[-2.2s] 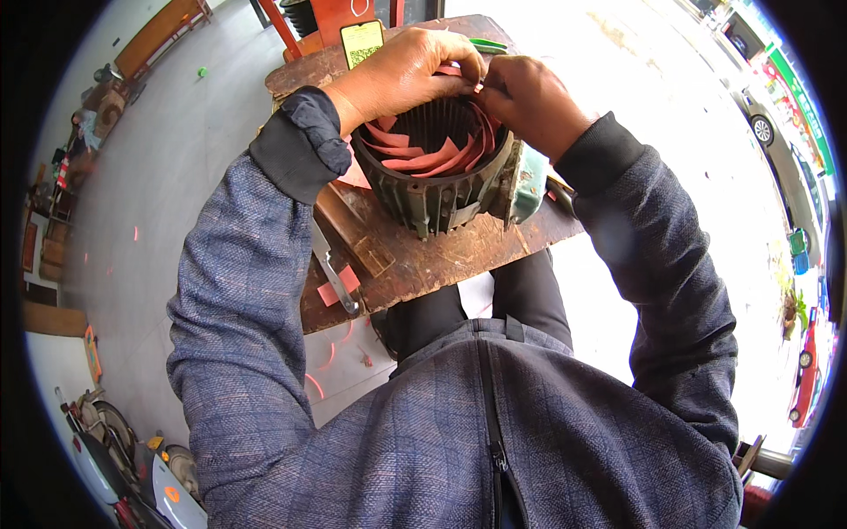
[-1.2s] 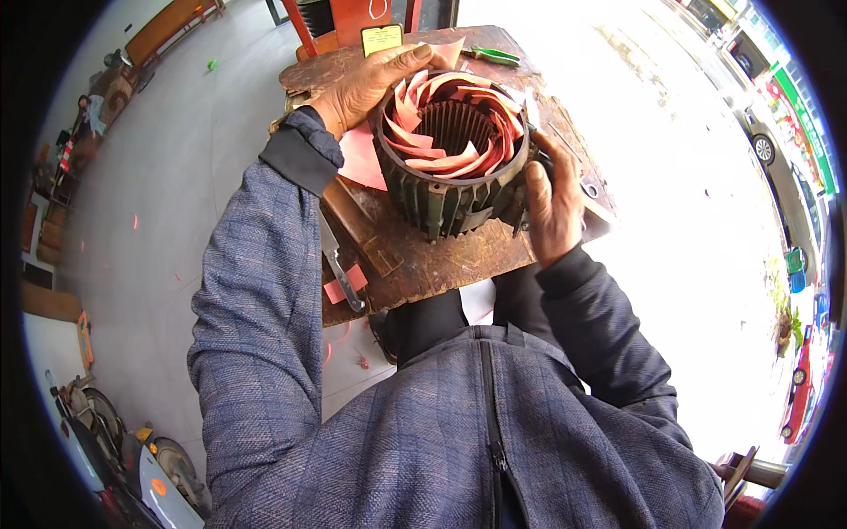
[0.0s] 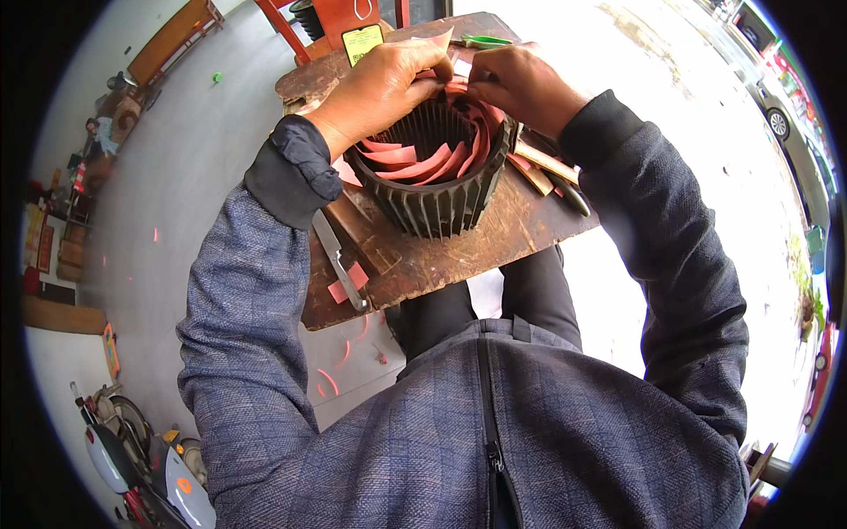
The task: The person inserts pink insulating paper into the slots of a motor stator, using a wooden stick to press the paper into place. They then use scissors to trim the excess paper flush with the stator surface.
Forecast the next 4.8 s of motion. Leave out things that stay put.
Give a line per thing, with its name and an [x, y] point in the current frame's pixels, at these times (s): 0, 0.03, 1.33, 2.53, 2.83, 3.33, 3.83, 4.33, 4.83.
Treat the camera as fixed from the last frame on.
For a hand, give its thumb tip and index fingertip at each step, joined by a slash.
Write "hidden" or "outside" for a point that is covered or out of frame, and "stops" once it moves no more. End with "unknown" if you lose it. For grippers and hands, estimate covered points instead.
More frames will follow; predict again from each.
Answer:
long metal scissors: hidden hidden hidden [581, 166] [574, 163] [583, 179] [596, 173] [605, 145] [624, 131]
wooden-handled mallet: [545, 161] [545, 161] [545, 161] [555, 167] [567, 183] stops
narrow pink paper strip: hidden hidden hidden hidden hidden [591, 192] [591, 192] [600, 167] [643, 182]
left hand: [436, 84]/[443, 73] [437, 84]/[444, 73] [450, 90]/[454, 74] [476, 157]/[476, 128] [435, 141]/[441, 116] [442, 155]/[439, 138] [466, 179]/[452, 130] [472, 177]/[454, 133] [615, 192]/[599, 167]
right hand: [475, 92]/[477, 84] [473, 90]/[476, 82] [530, 110]/[525, 104] [587, 198]/[592, 187] [580, 176]/[586, 161] [609, 205]/[610, 202] [626, 197]/[624, 195] [638, 144]/[643, 148] [670, 150]/[666, 146]

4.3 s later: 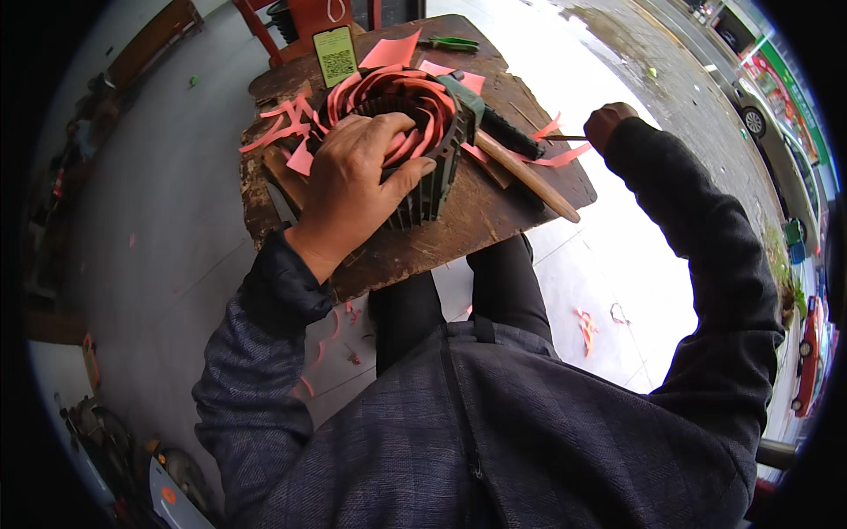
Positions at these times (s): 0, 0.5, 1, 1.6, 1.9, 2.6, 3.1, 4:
long metal scissors: [566, 138] [584, 122] [556, 178] [583, 171] [592, 165] [522, 167] [509, 160] [499, 145]
narrow pink paper strip: [561, 157] [603, 169] [544, 179] [494, 124] [495, 133] stops
left hand: [427, 163]/[409, 121] [571, 175]/[555, 152] [537, 187]/[540, 196] [496, 119]/[501, 139] [555, 199]/[536, 159] [422, 86]/[431, 77] [431, 92]/[436, 83] [418, 85]/[415, 78]
right hand: [600, 135]/[605, 139] [632, 138]/[627, 135] [589, 194]/[583, 193] [599, 218]/[608, 201] [622, 241]/[630, 212] [588, 257]/[600, 216] [583, 256]/[563, 179] [587, 230]/[551, 162]

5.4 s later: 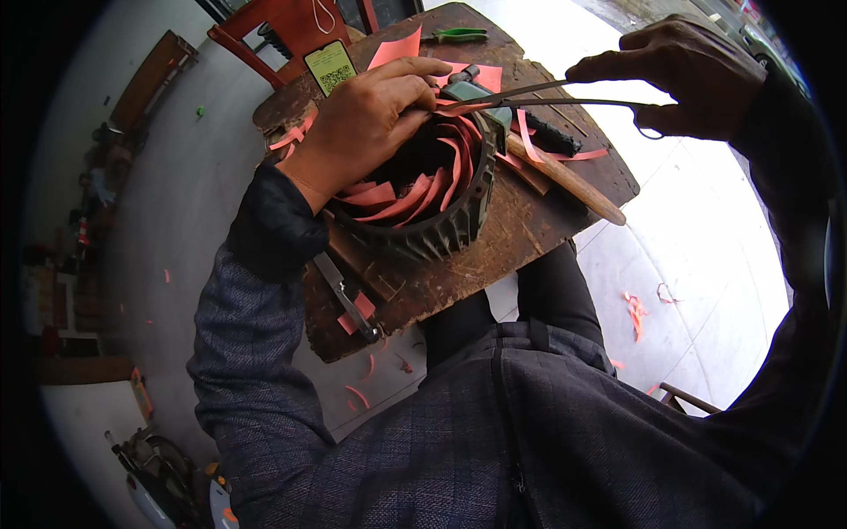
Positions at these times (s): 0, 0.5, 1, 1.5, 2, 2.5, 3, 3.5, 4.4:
long metal scissors: [532, 97] [521, 90] [482, 82] [458, 88] [470, 85] [460, 100] [566, 77] [556, 131] [548, 136]
left hand: [424, 110]/[425, 103] [419, 111]/[416, 102] [422, 112]/[421, 102] [425, 109]/[428, 97] [422, 104]/[421, 95] [420, 110]/[419, 103] [372, 126]/[367, 126] [390, 96]/[389, 68] [407, 100]/[407, 93]
right hand: [652, 97]/[583, 69] [636, 113]/[602, 84] [564, 95]/[518, 73] [511, 86]/[461, 70] [530, 78]/[471, 62] [533, 76]/[464, 60] [668, 133]/[632, 77] [658, 191]/[646, 155] [644, 186]/[597, 139]

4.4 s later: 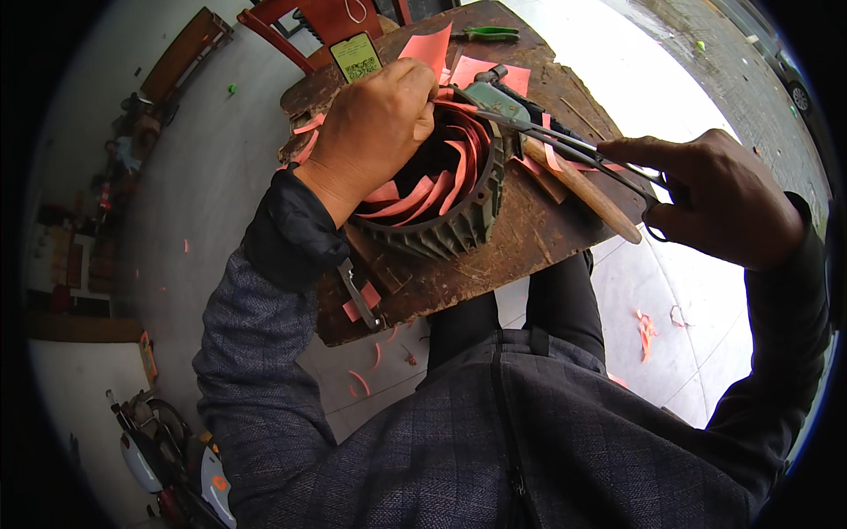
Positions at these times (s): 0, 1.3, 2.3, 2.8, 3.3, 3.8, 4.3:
long metal scissors: [562, 145] [531, 92] [449, 76] [436, 85] outside [462, 58] [563, 70]
left hand: [423, 98]/[423, 92] [414, 105]/[409, 97] [420, 106]/[421, 101] [425, 106]/[423, 96] [395, 75]/[378, 48] [452, 95]/[464, 89] [383, 63]/[389, 46]
right hand: [658, 206]/[613, 152] [631, 95]/[578, 73] [582, 69]/[504, 54] [581, 59]/[509, 44] [551, 51]/[520, 12] [482, 139]/[469, 87] [529, 101]/[525, 79]

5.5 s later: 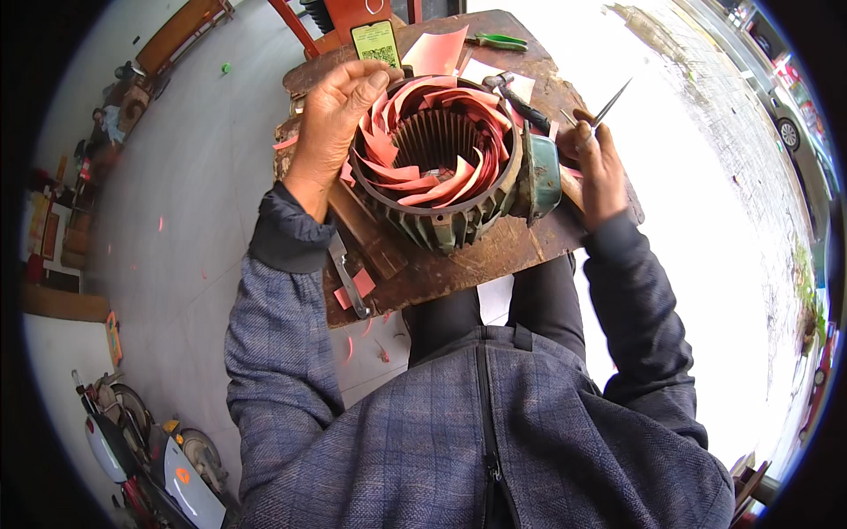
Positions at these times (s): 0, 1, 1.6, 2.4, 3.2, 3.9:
long metal scissors: [596, 119] [570, 169] [562, 165] [558, 133] [561, 111] [558, 121]
left hand: [379, 68]/[392, 69] [468, 94]/[467, 87] [451, 93]/[445, 85] [449, 93]/[446, 88] stops
right hand: [582, 126]/[570, 118] [662, 254]/[628, 182] [633, 247]/[600, 173] [622, 182]/[587, 132] [633, 136]/[595, 103] [629, 164]/[593, 118]

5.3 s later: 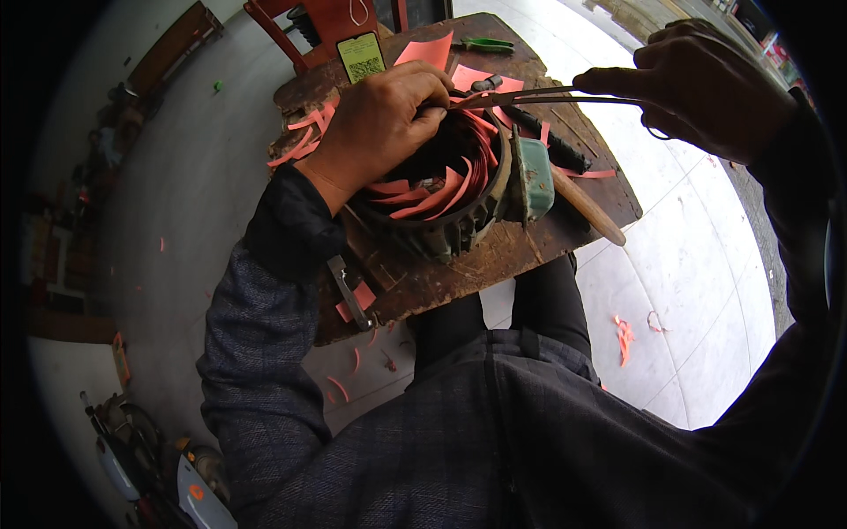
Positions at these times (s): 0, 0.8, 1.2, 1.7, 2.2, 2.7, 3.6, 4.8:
long metal scissors: [543, 97] [476, 95] [474, 96] [509, 82] [523, 108] [549, 113] [549, 112] [582, 143]
right hand: [642, 109]/[588, 76] [587, 61]/[604, 52] [596, 49]/[616, 41] [621, 72]/[570, 53] [602, 69]/[510, 48] [659, 137]/[612, 87] [652, 160]/[606, 105] [679, 186]/[632, 137]

